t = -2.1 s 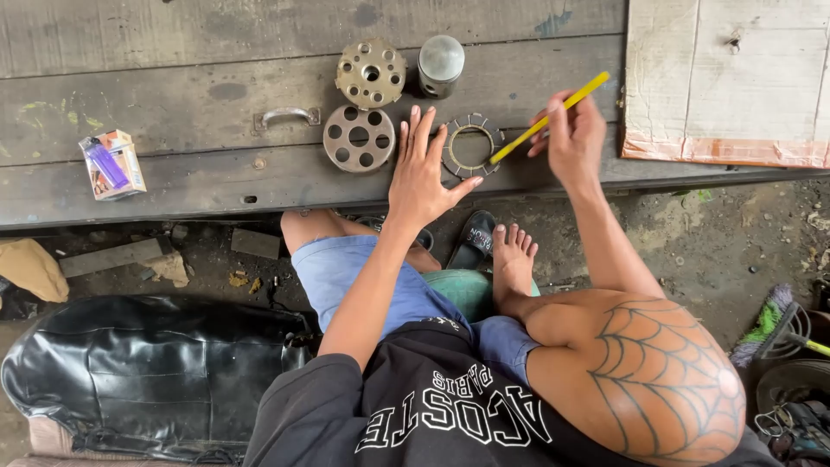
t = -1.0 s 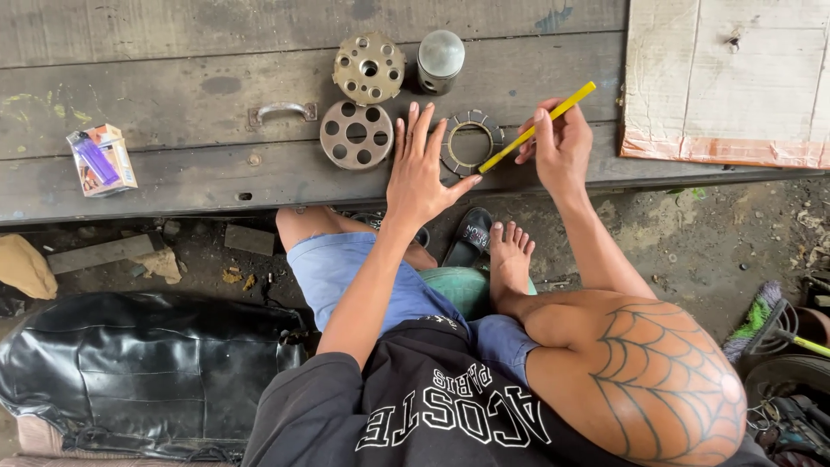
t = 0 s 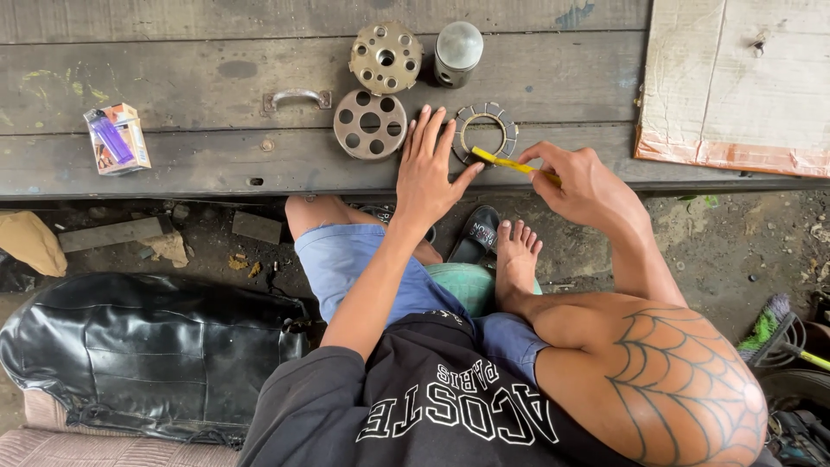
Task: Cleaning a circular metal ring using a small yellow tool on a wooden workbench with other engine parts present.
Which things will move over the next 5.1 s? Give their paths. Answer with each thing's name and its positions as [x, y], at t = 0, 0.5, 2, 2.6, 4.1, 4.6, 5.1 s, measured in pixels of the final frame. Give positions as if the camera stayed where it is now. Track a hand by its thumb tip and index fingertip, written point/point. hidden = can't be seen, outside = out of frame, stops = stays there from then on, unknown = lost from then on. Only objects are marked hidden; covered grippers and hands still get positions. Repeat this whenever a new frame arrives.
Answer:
yellow toothbrush: [516, 166] [494, 163] [502, 164] [520, 170] [497, 161] [522, 161] [514, 161]
right hand: [538, 176]/[522, 160] [514, 177]/[505, 168] [524, 180]/[516, 170] [541, 177]/[531, 171] [514, 174]/[505, 163] [539, 170]/[531, 161] [528, 170]/[519, 162]

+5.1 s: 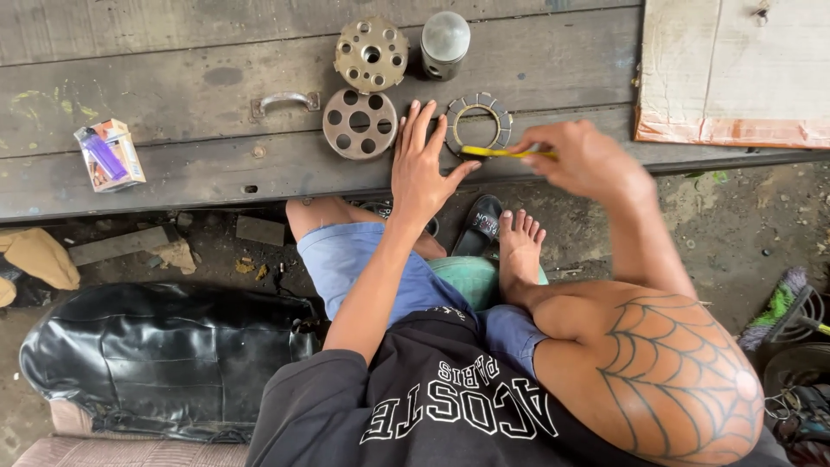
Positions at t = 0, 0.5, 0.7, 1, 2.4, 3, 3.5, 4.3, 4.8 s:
yellow toothbrush: [511, 153] [511, 158] [494, 158] [489, 154] [543, 145] [539, 147] [532, 148] [492, 146] [496, 126]
right hand: [526, 161]/[516, 154] [527, 164]/[518, 157] [514, 172]/[505, 162] [507, 169]/[500, 160] [557, 156]/[551, 149] [552, 157]/[546, 152] [547, 153]/[542, 149] [509, 156]/[505, 149] [509, 139]/[509, 132]

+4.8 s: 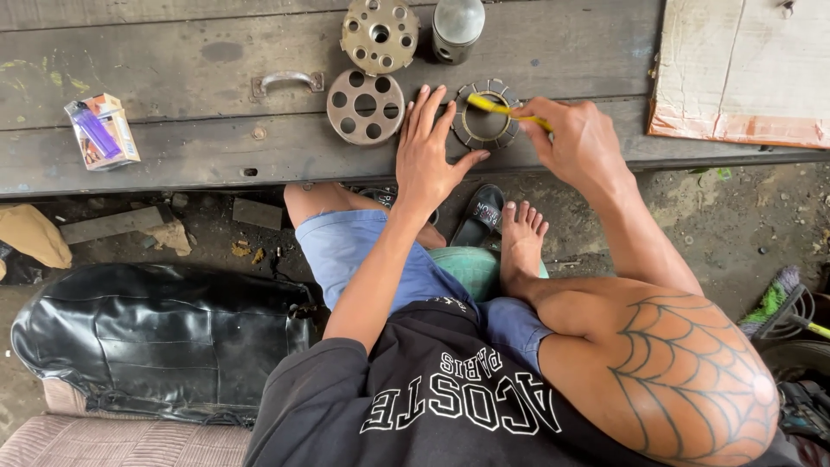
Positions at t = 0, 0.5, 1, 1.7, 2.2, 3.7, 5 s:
yellow toothbrush: [511, 113] [514, 127] [519, 141] [508, 129] [514, 131] [503, 131] [507, 131]
notched metal clutch ring: [486, 115] [490, 118] [501, 131] stops
left hand: [490, 153]/[453, 105] [490, 157]/[456, 106] [492, 167]/[472, 121] [491, 165]/[478, 144] stops
right hand: [524, 127]/[524, 119] [531, 138]/[529, 133] [536, 149]/[526, 141] [528, 141]/[528, 136] [535, 141]/[534, 134] [523, 140]/[521, 134] [526, 135]/[525, 133]

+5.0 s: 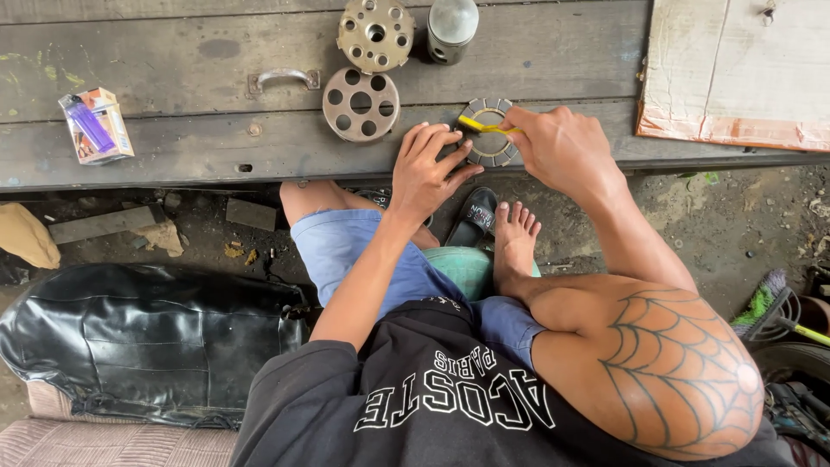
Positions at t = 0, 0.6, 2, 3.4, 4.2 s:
yellow toothbrush: [497, 130] [504, 130] [489, 131] [503, 142] [513, 144]
left hand: [483, 163]/[470, 144] [483, 164]/[469, 144] [481, 161]/[468, 142] [477, 145]/[472, 114] [472, 173]/[469, 82]
right hand: [515, 133]/[515, 132] [530, 135]/[529, 131] [512, 142]/[503, 137] [518, 151]/[510, 143] [528, 153]/[518, 143]

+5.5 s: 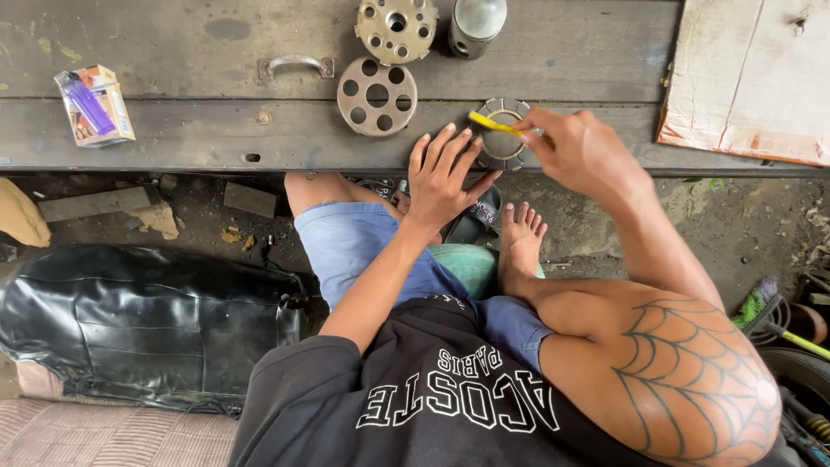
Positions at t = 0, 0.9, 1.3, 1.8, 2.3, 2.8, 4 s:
right hand: [529, 140]/[526, 137] [526, 137]/[526, 133] [539, 135]/[534, 133] [534, 130]/[532, 130] [528, 129]/[529, 127] [534, 127]/[534, 127] [542, 127]/[545, 129]

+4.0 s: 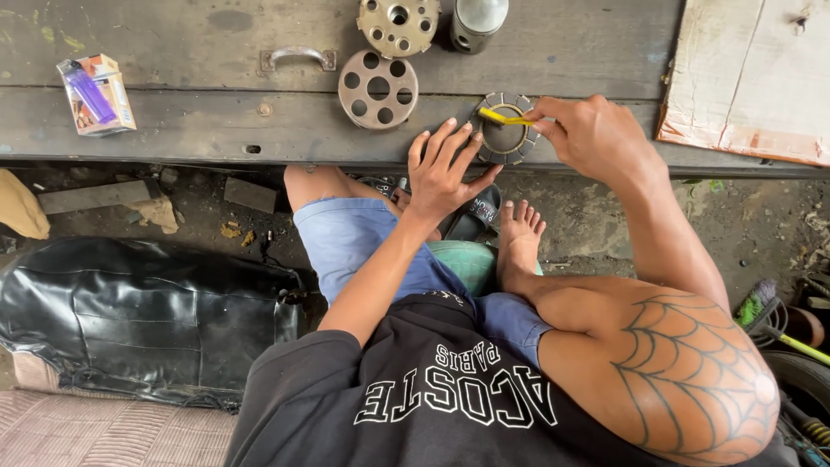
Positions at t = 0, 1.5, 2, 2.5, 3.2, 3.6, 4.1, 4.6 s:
yellow toothbrush: [516, 121] [501, 123] [506, 123] [508, 124] [522, 137] [509, 135] [515, 127] [496, 136]
right hand: [540, 123]/[543, 125] [517, 141]/[520, 141] [524, 136]/[526, 132] [529, 131]/[525, 128] [540, 141]/[539, 137] [525, 141]/[525, 139] [533, 132]/[533, 128] [510, 139]/[511, 139]

